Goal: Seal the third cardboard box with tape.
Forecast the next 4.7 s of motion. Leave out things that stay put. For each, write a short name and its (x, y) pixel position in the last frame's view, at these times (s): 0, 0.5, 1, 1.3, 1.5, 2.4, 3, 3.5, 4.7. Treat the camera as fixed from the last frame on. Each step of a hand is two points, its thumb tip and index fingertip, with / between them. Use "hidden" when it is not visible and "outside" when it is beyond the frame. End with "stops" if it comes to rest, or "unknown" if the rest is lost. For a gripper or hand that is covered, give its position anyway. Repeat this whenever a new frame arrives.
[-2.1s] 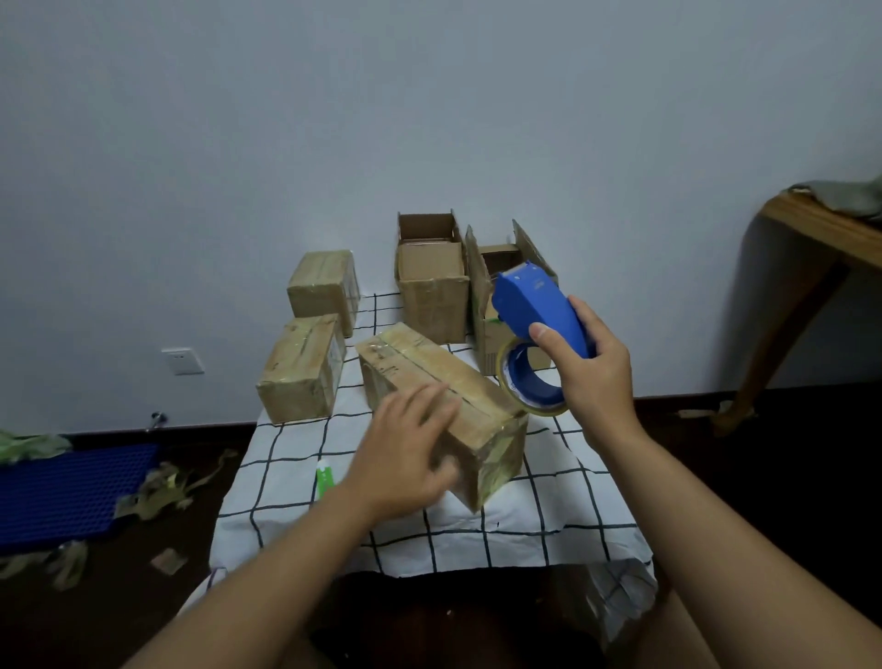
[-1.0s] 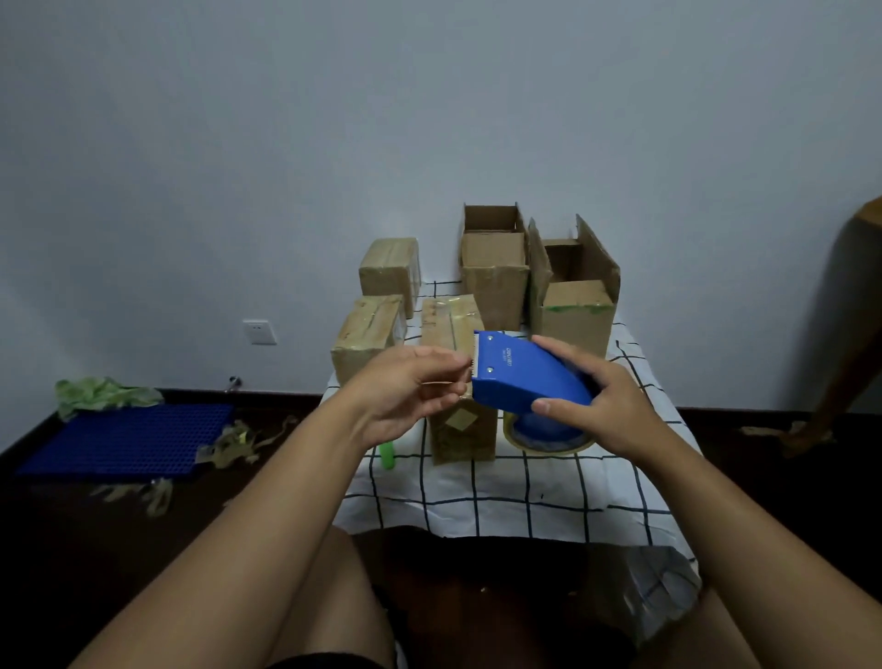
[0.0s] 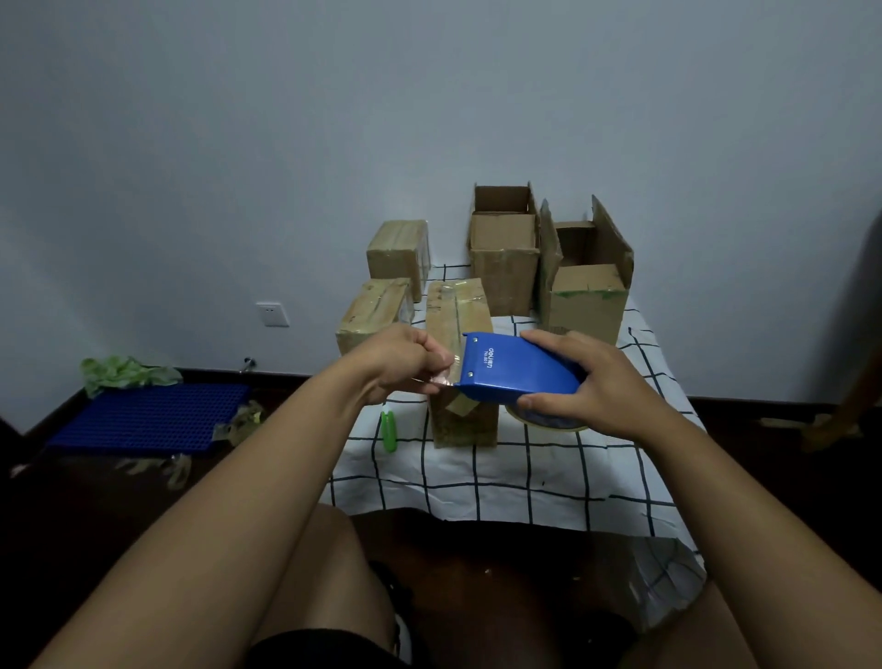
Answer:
blue tape dispenser: (524, 374) (559, 362) (559, 356) (559, 355) (554, 356) (556, 366) (571, 371) (573, 372) (560, 377)
left hand: (437, 362)/(443, 363) (419, 364)/(420, 365) (423, 370)/(422, 375) (424, 370)/(422, 381) (424, 374)/(419, 383) (487, 401)/(492, 376) (483, 404)/(487, 377) (484, 403)/(487, 378) (493, 391)/(490, 372)
right hand: (523, 401)/(521, 330) (562, 378)/(540, 321) (552, 367)/(535, 318) (553, 365)/(532, 322) (546, 367)/(528, 322) (549, 375)/(529, 335) (573, 376)/(549, 333) (574, 381)/(557, 335) (551, 393)/(559, 354)

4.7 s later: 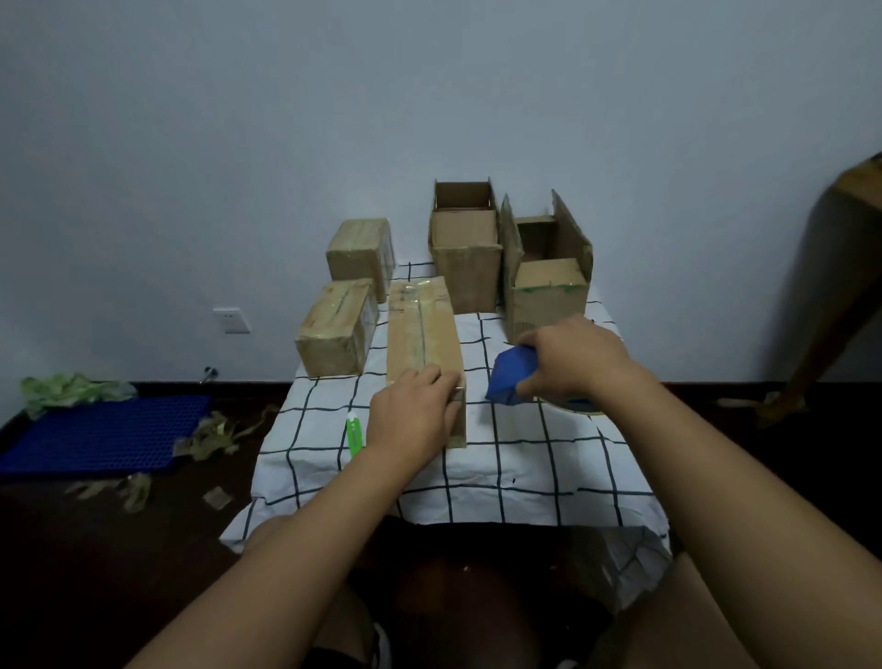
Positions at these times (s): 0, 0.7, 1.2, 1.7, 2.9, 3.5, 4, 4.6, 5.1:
blue tape dispenser: (524, 375) (530, 370) (515, 342) (504, 324) (459, 306) (438, 312) stops
narrow taped cardboard box: (425, 350) (426, 349) (428, 352) (428, 353) (424, 358) (415, 364) stops
left hand: (457, 393)/(454, 374) (469, 392)/(445, 393) (468, 392)/(446, 398) (455, 378)/(447, 385) (439, 397)/(442, 385) (423, 390)/(418, 381) (419, 388)/(421, 381) (412, 393)/(410, 390) (394, 393)/(388, 374)
right hand: (514, 392)/(522, 352) (516, 381)/(531, 345) (506, 350)/(531, 303) (493, 331)/(521, 283) (451, 310)/(478, 270) (429, 314)/(459, 277) stops

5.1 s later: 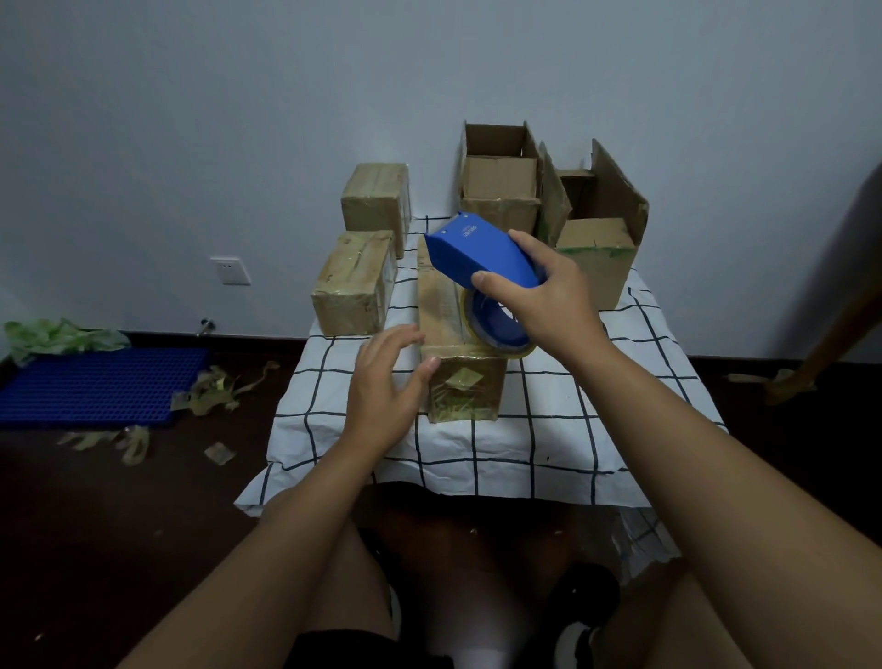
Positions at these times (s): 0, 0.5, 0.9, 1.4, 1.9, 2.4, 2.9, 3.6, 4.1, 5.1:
blue tape dispenser: (485, 272) (478, 271) (451, 276) (448, 278) (451, 281) (452, 279) (532, 251) (560, 273) (573, 250) (520, 175)
narrow taped cardboard box: (453, 332) (452, 331) (460, 362) (460, 362) (460, 362) (462, 364) (460, 325) (464, 319) (454, 309) (430, 212)
left hand: (433, 359)/(426, 337) (428, 362)/(429, 351) (419, 362)/(427, 350) (407, 357)/(414, 338) (418, 393)/(409, 349) (432, 395)/(418, 356) (453, 357)/(441, 362) (476, 358)/(471, 353) (473, 358)/(467, 326) (444, 232)/(441, 211)
right hand: (477, 271)/(509, 230) (467, 267)/(501, 225) (445, 269)/(469, 235) (444, 269)/(462, 241) (445, 271)/(462, 251) (450, 271)/(470, 241) (533, 240)/(554, 216) (565, 264)/(589, 237) (580, 238)/(599, 213) (522, 168)/(543, 146)

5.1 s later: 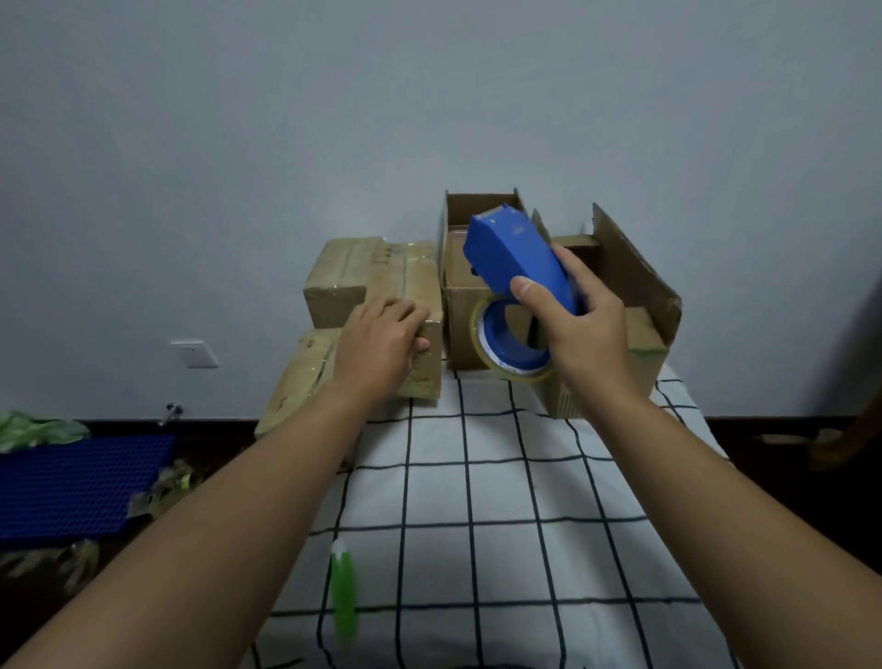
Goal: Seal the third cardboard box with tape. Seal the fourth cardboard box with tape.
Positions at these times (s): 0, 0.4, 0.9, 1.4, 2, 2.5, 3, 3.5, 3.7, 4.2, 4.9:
blue tape dispenser: (517, 284) (499, 278) (569, 252) (610, 280) (703, 316) outside (840, 430) (780, 430) (706, 403) (688, 318) (645, 359)
cardboard box with white shipping label: (470, 281) (470, 281) (470, 281) (501, 281) (528, 367) outside outside (538, 593) (536, 606) (516, 530) (526, 587)
left hand: (424, 337)/(420, 310) (424, 325)/(423, 300) (471, 295)/(469, 236) (499, 290)/(499, 236) (513, 331)/(505, 329) (532, 565)/(513, 527) (549, 530)/(521, 470) (494, 486)/(493, 386) (532, 470)/(485, 361) (550, 385)/(511, 311) (551, 384)/(510, 333)
right hand: (519, 281)/(543, 244) (499, 275)/(523, 243) (575, 245)/(602, 212) (615, 280)/(641, 245) (730, 305)/(759, 247) outside outside (821, 437)/(826, 343) (744, 408)/(751, 320) (717, 323)/(740, 254) (672, 362)/(691, 296)

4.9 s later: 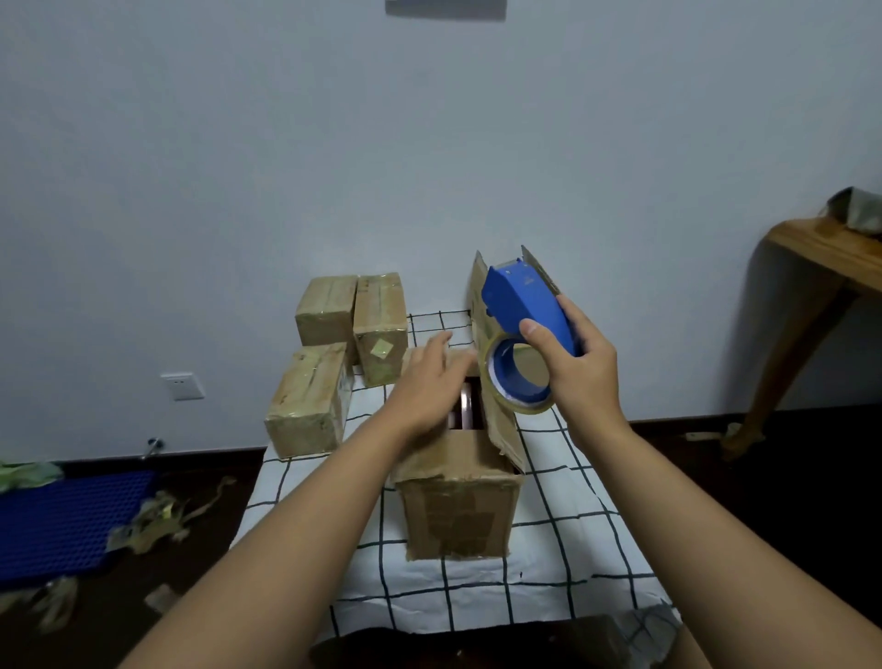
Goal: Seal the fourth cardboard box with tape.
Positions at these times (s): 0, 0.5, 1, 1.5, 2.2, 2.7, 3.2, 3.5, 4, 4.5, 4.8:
blue tape dispenser: (524, 328) (521, 350) (553, 344) (551, 337) (519, 339) (495, 345) (459, 355) stops
left hand: (475, 351)/(453, 329) (476, 410)/(467, 381) (517, 447)/(470, 390) (474, 483)/(469, 397) (460, 468)/(482, 397) (471, 455)/(441, 391) (410, 401)/(416, 389) (382, 300)/(409, 338) (410, 339)/(419, 333) (401, 334)/(399, 334) (400, 359)/(401, 351)
right hand: (528, 322)/(551, 294) (525, 345)/(548, 317) (553, 337)/(573, 309) (557, 335)/(574, 306) (525, 342)/(536, 298) (503, 345)/(508, 308) (463, 360)/(463, 316) stops

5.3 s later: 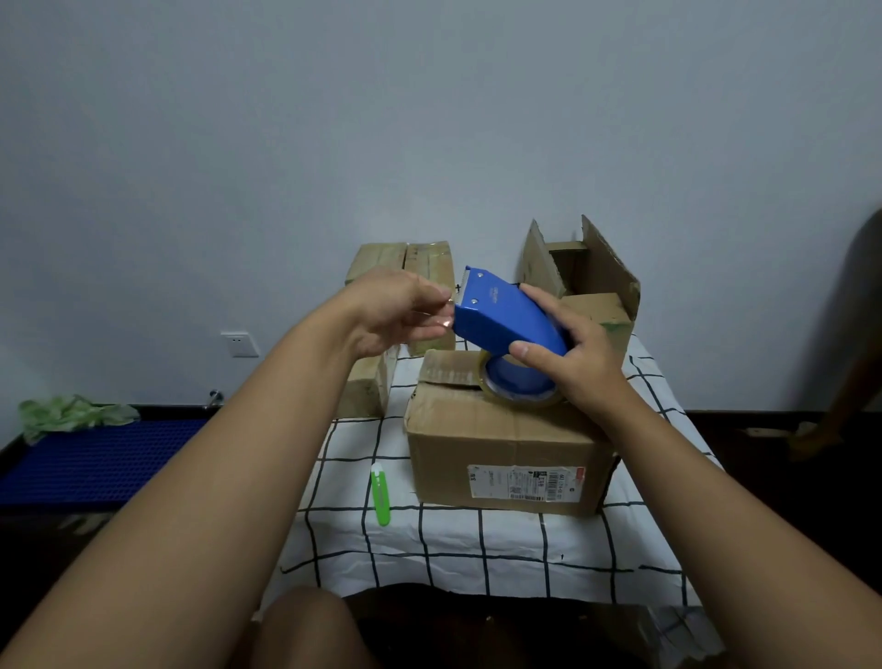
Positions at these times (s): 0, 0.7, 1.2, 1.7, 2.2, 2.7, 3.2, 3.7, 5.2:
blue tape dispenser: (511, 328) (516, 318) (533, 337) (519, 349) stops
left hand: (444, 298)/(448, 299) (429, 285)/(437, 290) (395, 305)/(399, 308) (389, 344)/(391, 345) (399, 372)/(401, 374) (414, 388)/(419, 393) (414, 404)/(420, 395) (486, 415)/(437, 351) (515, 434)/(474, 361)
right hand: (514, 345)/(519, 285) (511, 327)/(511, 264) (527, 344)/(513, 294) (505, 350)/(494, 304) (506, 350)/(490, 306) (505, 350)/(490, 305) (503, 353)/(496, 303) (505, 348)/(491, 302) (515, 355)/(499, 306)

